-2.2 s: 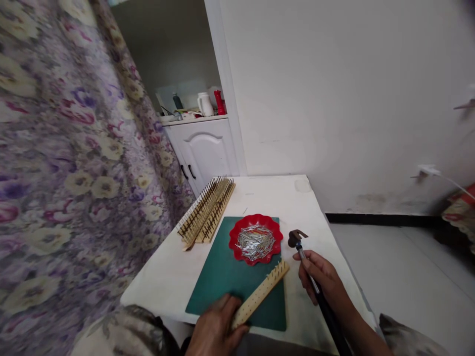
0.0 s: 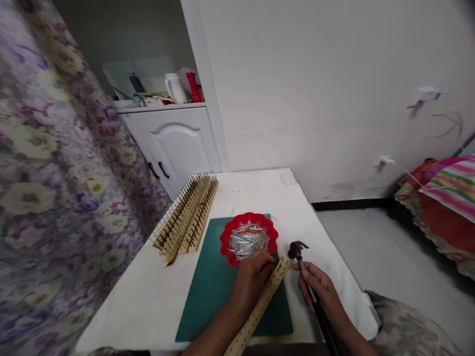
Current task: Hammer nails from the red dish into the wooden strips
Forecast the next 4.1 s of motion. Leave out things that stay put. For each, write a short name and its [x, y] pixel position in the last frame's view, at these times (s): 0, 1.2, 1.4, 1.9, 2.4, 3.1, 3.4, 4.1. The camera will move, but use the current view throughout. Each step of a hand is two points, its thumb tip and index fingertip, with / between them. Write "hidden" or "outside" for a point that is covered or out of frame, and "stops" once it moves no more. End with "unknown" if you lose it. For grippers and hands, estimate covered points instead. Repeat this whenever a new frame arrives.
claw hammer with black handle: [310, 288] [306, 288] [306, 287] [304, 287] [304, 289] [305, 295] stops
right hand: [302, 268]/[295, 269] [297, 268]/[292, 269] [297, 268]/[292, 270] [296, 269]/[291, 271] [295, 270]/[290, 271] [297, 281]/[289, 281] [292, 283]/[286, 284] [296, 284]/[290, 284]

